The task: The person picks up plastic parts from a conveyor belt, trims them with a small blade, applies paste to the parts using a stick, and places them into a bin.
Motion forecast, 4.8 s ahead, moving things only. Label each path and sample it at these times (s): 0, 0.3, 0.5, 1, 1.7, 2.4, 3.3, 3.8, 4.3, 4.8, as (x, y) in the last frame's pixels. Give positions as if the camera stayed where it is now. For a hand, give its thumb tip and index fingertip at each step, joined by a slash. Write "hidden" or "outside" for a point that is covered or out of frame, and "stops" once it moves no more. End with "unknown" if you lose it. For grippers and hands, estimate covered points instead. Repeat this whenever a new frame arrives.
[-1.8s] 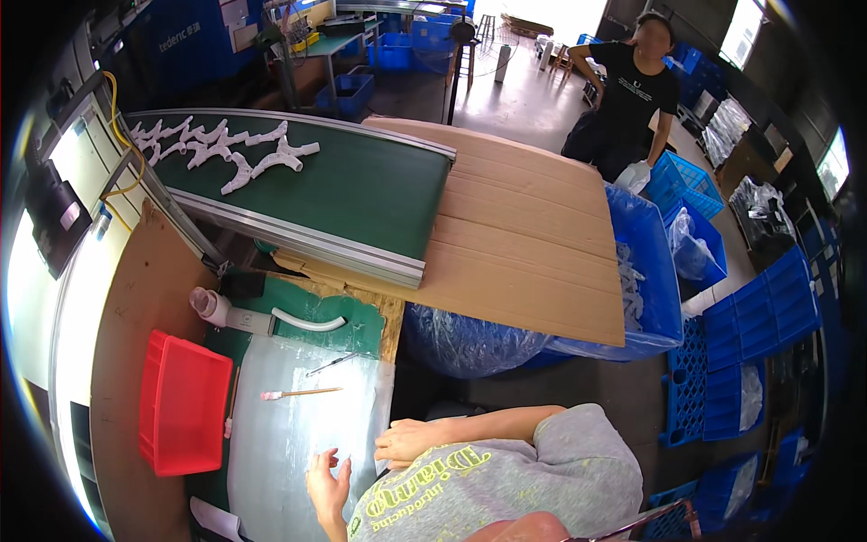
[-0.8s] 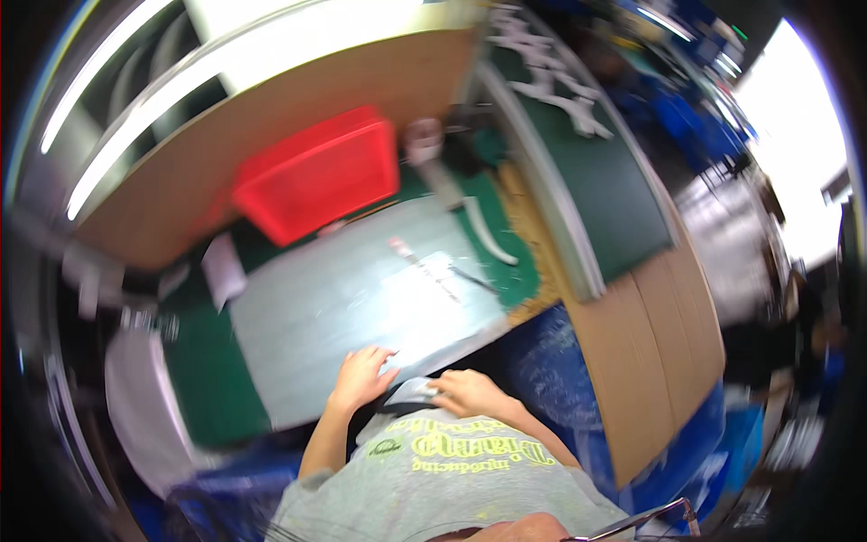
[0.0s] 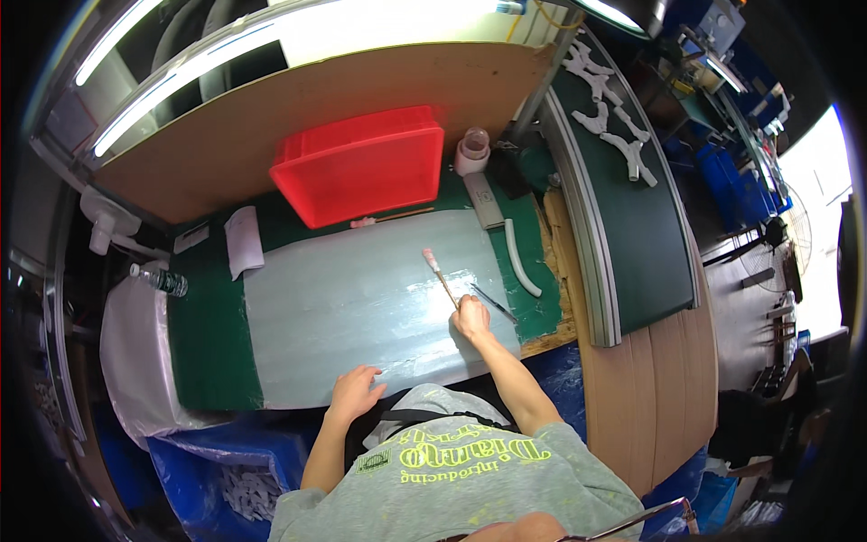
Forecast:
wooden stick with pink swab tip: (444, 282) (469, 318) (480, 345) (471, 320) (524, 296) stops
white curved plastic part: (625, 148) (625, 148) (625, 148) (625, 148) (627, 150) (586, 204) (570, 239) (400, 347) (389, 344) (396, 342)
white curved plastic part: (634, 127) (634, 127) (634, 127) (634, 127) (634, 127) (634, 127) (600, 227) (412, 331) (409, 332) (419, 333)
left hand: (384, 387)/(377, 374) (418, 371)/(413, 357) (458, 354)/(451, 342) (464, 358)/(456, 345) (523, 305)/(517, 293) (581, 205)/(577, 197) (575, 245)/(566, 216) (412, 326)/(403, 310) (411, 333)/(410, 311) (427, 334)/(422, 316)
right hand: (460, 310)/(464, 307) (499, 312)/(502, 311) (498, 319)/(499, 314) (489, 335)/(489, 329) (625, 185)/(638, 175) (618, 159)/(621, 141) (596, 220)/(583, 210) (472, 334)/(470, 329) (518, 304)/(526, 293) (489, 310)/(495, 307)

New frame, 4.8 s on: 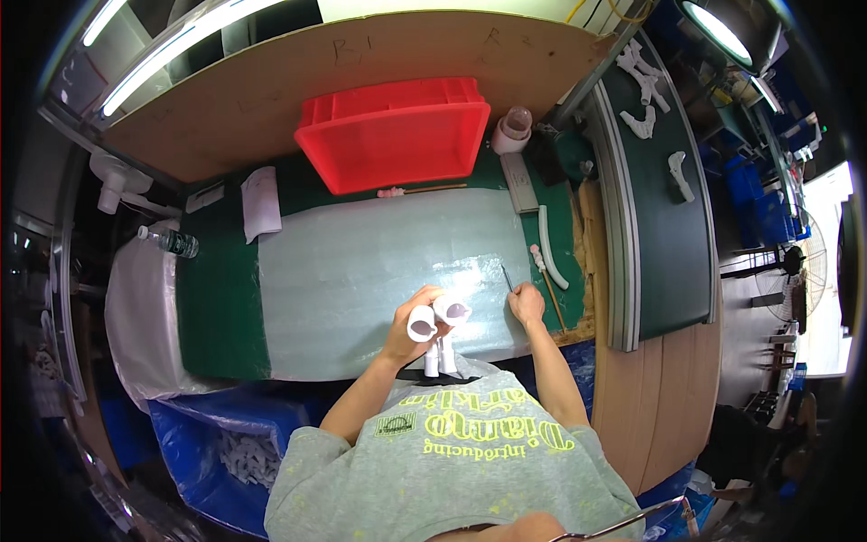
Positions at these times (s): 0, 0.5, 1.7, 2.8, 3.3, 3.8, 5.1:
small trimming blade: (508, 280) (515, 322) (510, 324) (499, 329) (476, 340) (481, 331) (504, 327)
white curved plastic part: (425, 335) (438, 339) (424, 352) (437, 333) (440, 323) (435, 325) (441, 330)
white curved plastic part: (448, 324) (457, 321) (444, 327) (456, 308) (452, 298) (444, 297) (458, 307)
left hand: (455, 324)/(451, 305) (461, 318)/(452, 302) (449, 316)/(436, 306) (458, 311)/(446, 299) (450, 305)/(442, 293) (442, 301)/(434, 289) (462, 311)/(455, 298)
right hand: (512, 297)/(517, 294) (512, 340)/(517, 319) (516, 336)/(520, 321) (504, 339)/(510, 322) (485, 352)/(488, 337) (493, 346)/(497, 331) (507, 339)/(513, 322)

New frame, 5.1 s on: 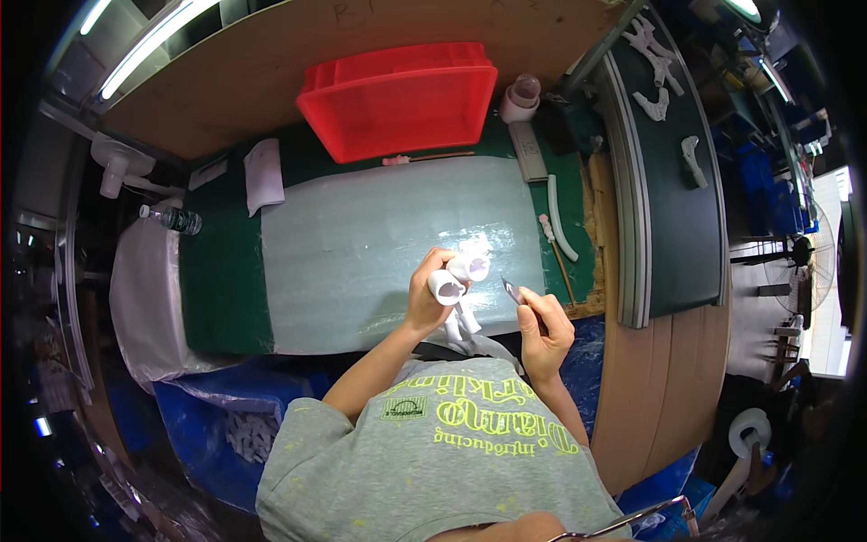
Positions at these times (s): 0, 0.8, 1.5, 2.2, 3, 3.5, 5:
small trimming blade: (513, 291) (538, 289) (534, 298) (535, 298) (537, 299) (545, 265) (505, 298)
white curved plastic part: (465, 275) (464, 296) (457, 288) (480, 282) (479, 280) (467, 265) (475, 302)
left hand: (469, 279)/(462, 265) (473, 299)/(470, 282) (467, 284)/(468, 268) (493, 280)/(489, 274) (489, 281)/(477, 266) (473, 276)/(466, 254) (444, 306)/(468, 293)
right hand: (516, 307)/(522, 290) (538, 303)/(536, 298) (527, 306)/(527, 301) unknown

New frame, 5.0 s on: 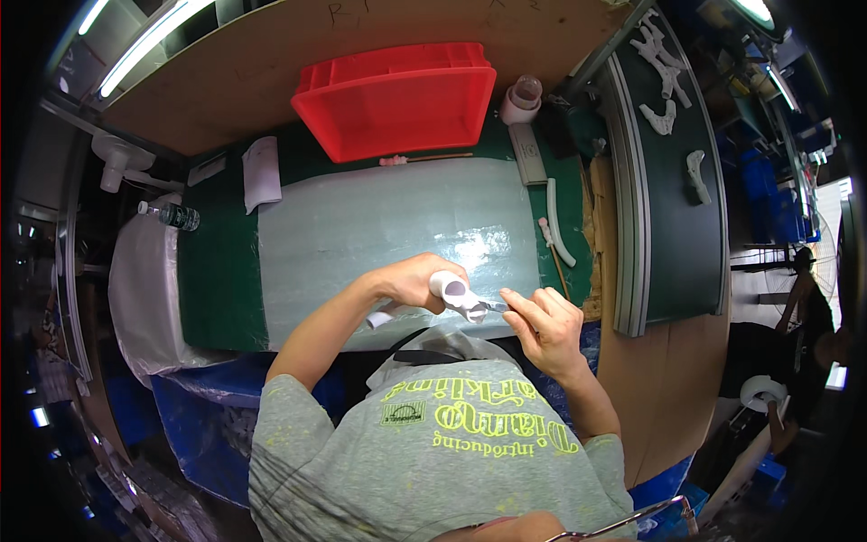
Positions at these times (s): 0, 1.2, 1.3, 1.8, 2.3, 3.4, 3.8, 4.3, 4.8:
wooden stick with pink swab tip: (554, 257) (554, 257) (554, 257) (554, 257) (553, 255) (605, 312) (608, 160) (527, 89) (546, 86)
small trimming blade: (496, 306) (476, 310) (475, 308) (535, 259) (542, 275) (554, 320) (583, 174) (591, 134) (595, 103)
white curved plastic part: (440, 287) (433, 298) (435, 301) (432, 304) (411, 297) (453, 277) (404, 289) (394, 308) (387, 295)
white curved plastic part: (467, 308) (459, 320) (458, 325) (460, 325) (444, 306) (480, 272) (425, 273) (407, 285) (403, 273)
left hand: (436, 311)/(460, 299) (427, 319)/(453, 308) (428, 324)/(452, 313) (431, 330)/(457, 317) (429, 319)/(451, 300) (486, 277)/(483, 256) (432, 277)/(421, 260) (412, 286)/(395, 276) (408, 274)/(393, 263)
right hand: (506, 314)/(507, 294) (491, 319)/(491, 298) (490, 317)/(489, 297) (531, 267)/(539, 256) (548, 286)/(560, 270) (546, 311)/(545, 297) (594, 178)/(590, 166) (530, 89)/(532, 88) (555, 97)/(556, 97)

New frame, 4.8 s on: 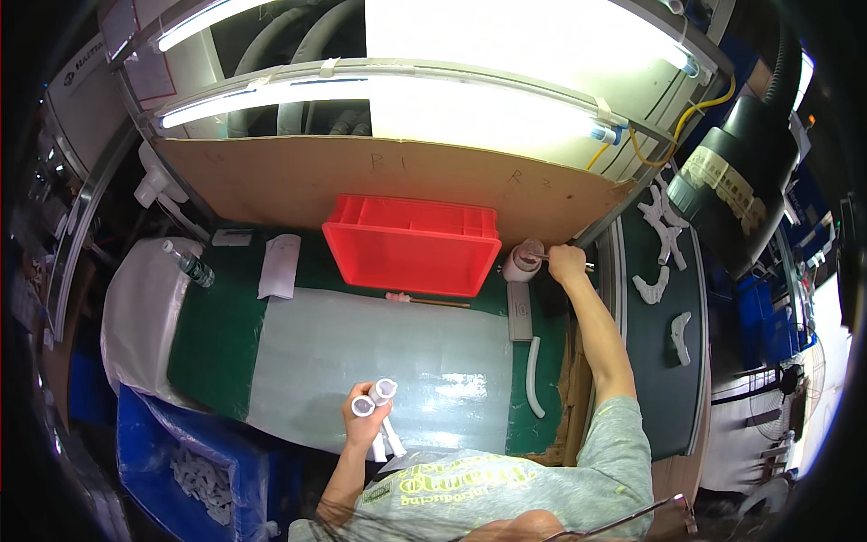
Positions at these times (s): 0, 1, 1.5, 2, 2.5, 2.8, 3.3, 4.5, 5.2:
wooden stick with pink swab tip: (543, 257) (540, 278) (548, 284) (531, 473) (513, 522) (482, 522) (467, 515) (465, 491) (488, 488)
small trimming blade: (589, 267) (565, 281) (552, 288) (530, 453) (501, 476) (497, 470) (493, 464) (484, 459) (518, 471)
white curved plastic part: (367, 415) (372, 413) (376, 414) (417, 410) (421, 421) (413, 419) (408, 416) (422, 396) (397, 381)
white curved plastic part: (385, 400) (390, 399) (395, 400) (440, 396) (448, 411) (440, 410) (433, 407) (442, 384) (415, 381)
left hand: (389, 402)/(378, 389) (396, 401)/(385, 386) (401, 403)/(392, 389) (444, 407)/(439, 387) (453, 421)/(446, 403) (444, 417)/(434, 400) (436, 410)/(424, 398) (435, 385)/(423, 380) (423, 377)/(419, 365)
right hand: (554, 260)/(555, 259) (554, 286)/(554, 284) (545, 292)/(547, 289) (514, 437)/(515, 422) (488, 459)/(485, 448) (481, 455)/(482, 447) (476, 444)/(482, 440) (467, 438)/(473, 433) (501, 450)/(503, 445)

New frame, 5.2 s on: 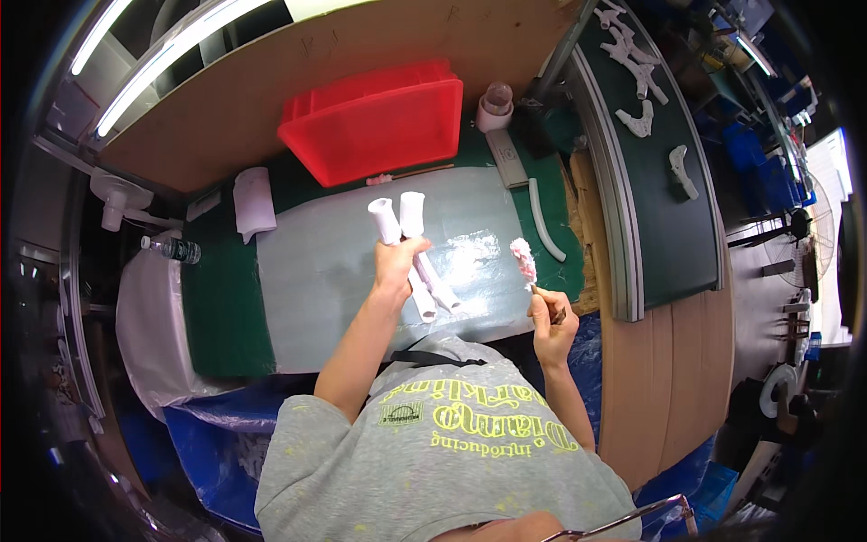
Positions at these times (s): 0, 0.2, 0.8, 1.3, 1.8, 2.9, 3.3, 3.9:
wooden stick with pink swab tip: (531, 282) (526, 306) (511, 296) (483, 300) (488, 294) (474, 291) (477, 286) (501, 290)
small trimming blade: (558, 317) (554, 341) (540, 333) (516, 334) (521, 329) (512, 331) (511, 322) (537, 329)
white curved plastic part: (401, 257) (399, 250) (403, 250) (402, 248) (398, 246) (402, 233) (400, 236) (391, 246)
white curved plastic part: (420, 251) (417, 243) (419, 240) (418, 235) (415, 235) (419, 224) (415, 227) (409, 233)
left hand: (427, 243)/(418, 233) (423, 234)/(414, 226) (421, 226)/(416, 226) (418, 225)/(414, 225) (420, 229)/(413, 225) (417, 210)/(403, 205) (414, 214)/(401, 210) (407, 219)/(404, 220)
right hand: (533, 298)/(533, 292) (530, 321)/(531, 315) (515, 312)/(518, 305) (498, 311)/(501, 304) (499, 305)/(503, 300) (496, 303)/(498, 295) (497, 297)/(497, 290) (508, 302)/(511, 295)

